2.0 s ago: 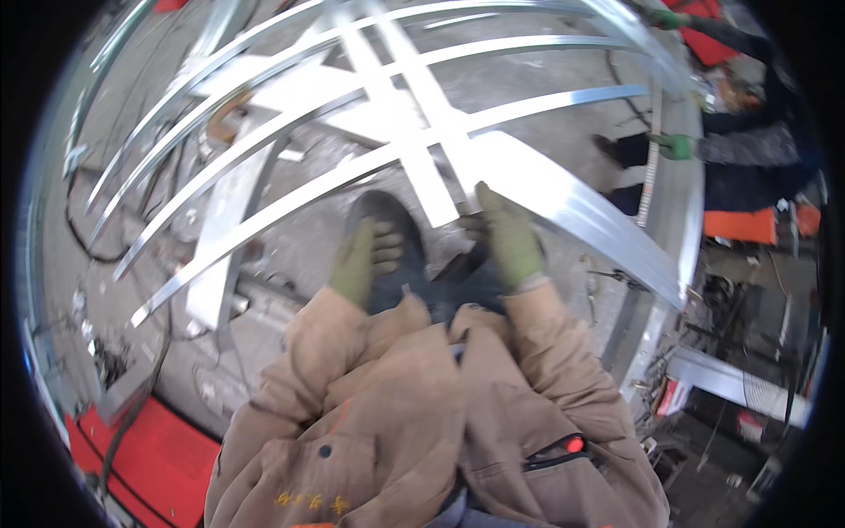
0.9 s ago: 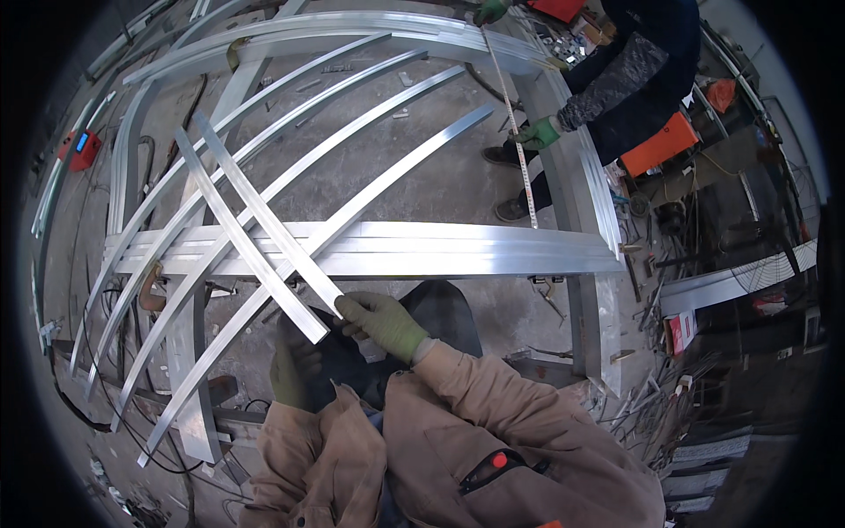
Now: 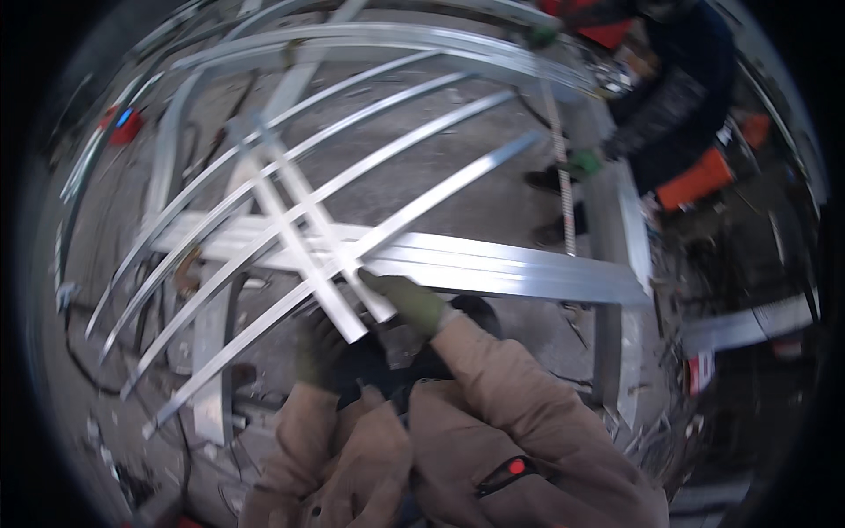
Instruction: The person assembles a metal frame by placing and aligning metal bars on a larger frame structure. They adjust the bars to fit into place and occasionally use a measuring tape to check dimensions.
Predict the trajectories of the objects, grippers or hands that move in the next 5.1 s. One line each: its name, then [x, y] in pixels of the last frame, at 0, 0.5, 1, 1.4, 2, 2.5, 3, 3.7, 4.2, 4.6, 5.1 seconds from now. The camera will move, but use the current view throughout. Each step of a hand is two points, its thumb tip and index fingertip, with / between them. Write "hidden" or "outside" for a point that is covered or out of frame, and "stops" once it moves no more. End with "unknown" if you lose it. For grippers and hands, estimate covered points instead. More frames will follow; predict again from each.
left hand: [301, 315]/[329, 308] [323, 281]/[347, 281] [336, 297]/[343, 299] [334, 297]/[345, 301] [336, 294]/[346, 298] [332, 294]/[342, 300] [333, 293]/[342, 297] stops
right hand: [362, 269]/[355, 296] [345, 314]/[349, 313] [356, 333]/[355, 328] [360, 332]/[360, 331] [362, 326]/[365, 324] stops

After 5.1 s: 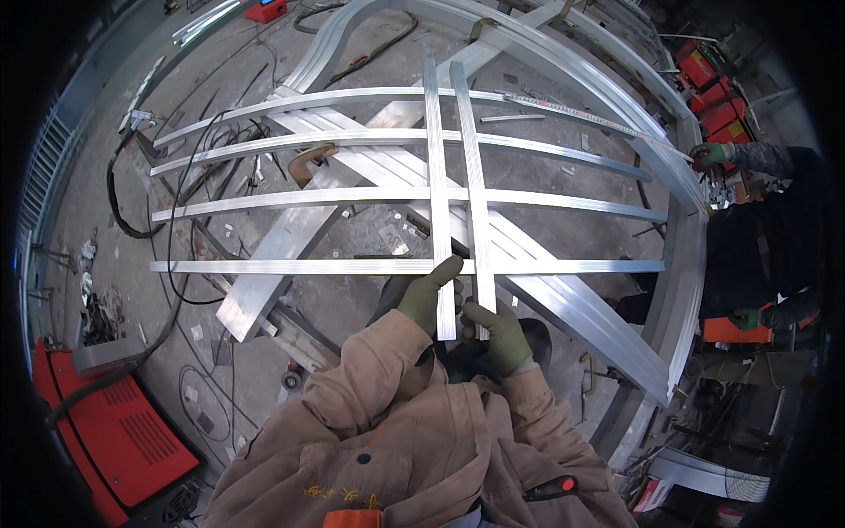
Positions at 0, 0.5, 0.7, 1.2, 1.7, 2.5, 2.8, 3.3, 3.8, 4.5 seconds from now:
left hand: [456, 261]/[458, 277] [455, 257]/[457, 282] [453, 258]/[456, 282] [455, 257]/[458, 281] [456, 259]/[458, 273] [452, 256]/[454, 278] [452, 256]/[449, 273] [446, 255]/[445, 281] [436, 253]/[441, 282] [438, 255]/[442, 282]

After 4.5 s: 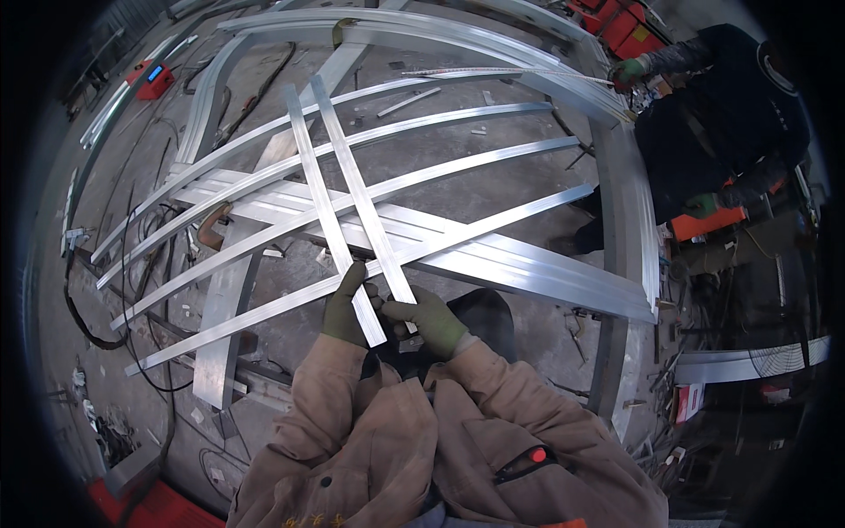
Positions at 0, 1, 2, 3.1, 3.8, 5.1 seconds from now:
left hand: [352, 265]/[364, 290] [361, 264]/[368, 287] [363, 264]/[370, 280] [349, 259]/[372, 268] [345, 262]/[374, 268] [337, 262]/[356, 278]
right hand: [386, 306]/[381, 302] [388, 305]/[385, 303] [391, 303]/[392, 305] [376, 304]/[373, 296] [376, 304]/[374, 297] [437, 305]/[430, 316]

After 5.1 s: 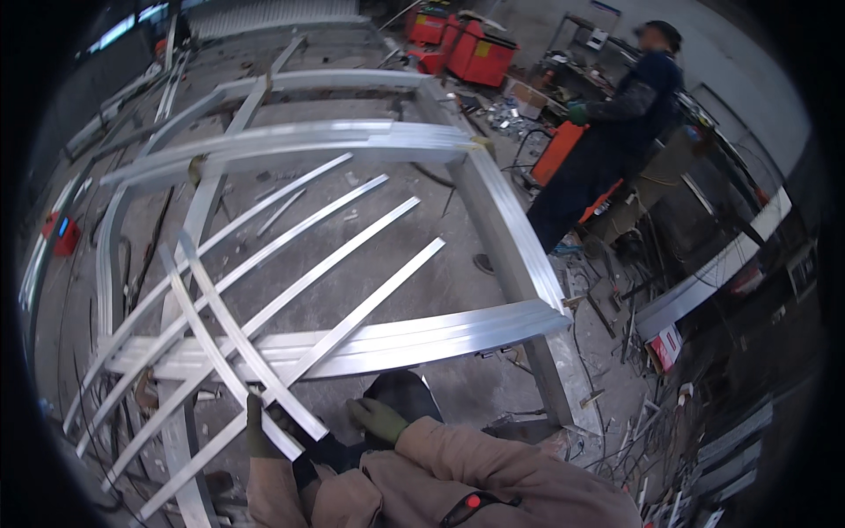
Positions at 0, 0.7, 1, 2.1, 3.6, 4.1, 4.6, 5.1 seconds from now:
silver metal bar lattice: [215, 358] [218, 355] [214, 358] [223, 353] [227, 353] [232, 341] [220, 344] [230, 326]
left hand: [248, 395]/[269, 403] [252, 394]/[273, 402] [254, 396]/[272, 402] [267, 392]/[294, 396] [269, 395]/[287, 399] [274, 391]/[293, 399] [261, 390]/[280, 397] [258, 379]/[284, 387]
right hand: [349, 401]/[352, 412] [348, 406]/[354, 411] [352, 408]/[355, 406] [282, 403]/[292, 412] [290, 411]/[299, 415] [294, 411]/[300, 413] [278, 410]/[284, 413] [293, 417]/[295, 410]

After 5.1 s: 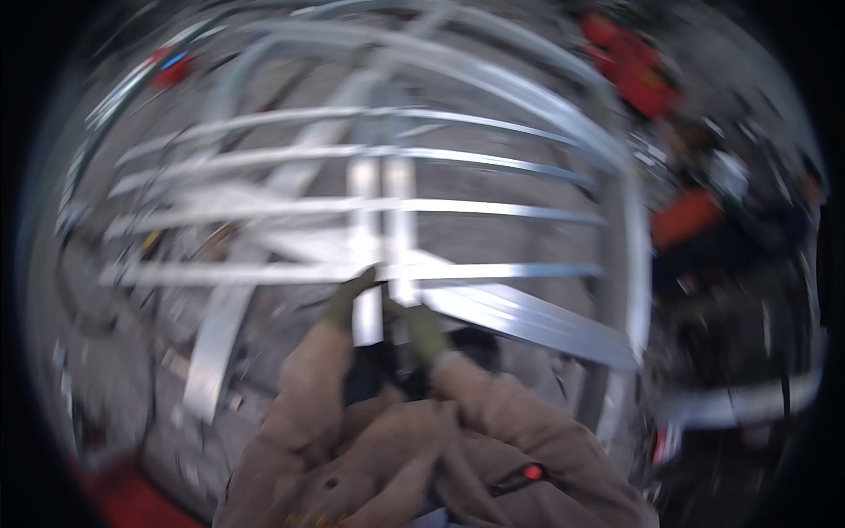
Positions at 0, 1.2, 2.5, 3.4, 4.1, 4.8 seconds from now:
left hand: [371, 270]/[392, 289] [350, 267]/[366, 289] [356, 263]/[366, 285] [347, 266]/[357, 293] stops
right hand: [383, 322]/[386, 316] [405, 317]/[391, 332] [455, 320]/[432, 329] stops

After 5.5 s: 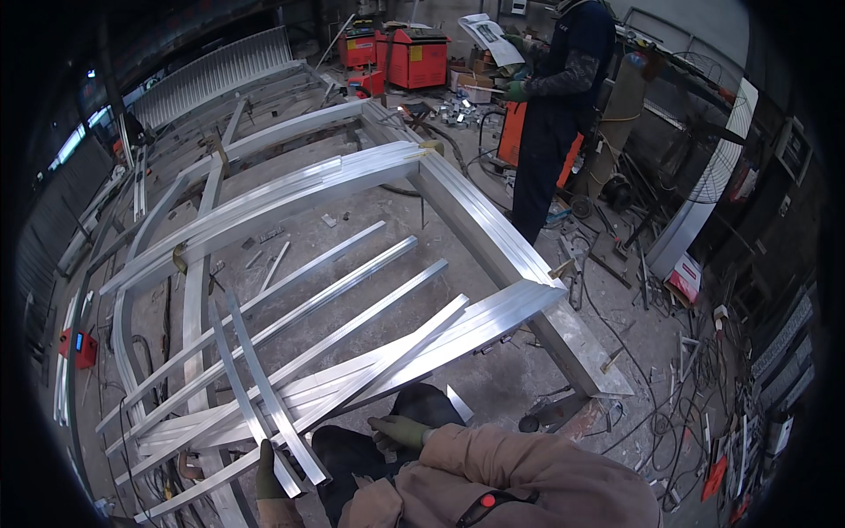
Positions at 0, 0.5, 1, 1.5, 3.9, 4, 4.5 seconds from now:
silver metal bar lattice: [240, 392] [239, 393] [250, 406] stops

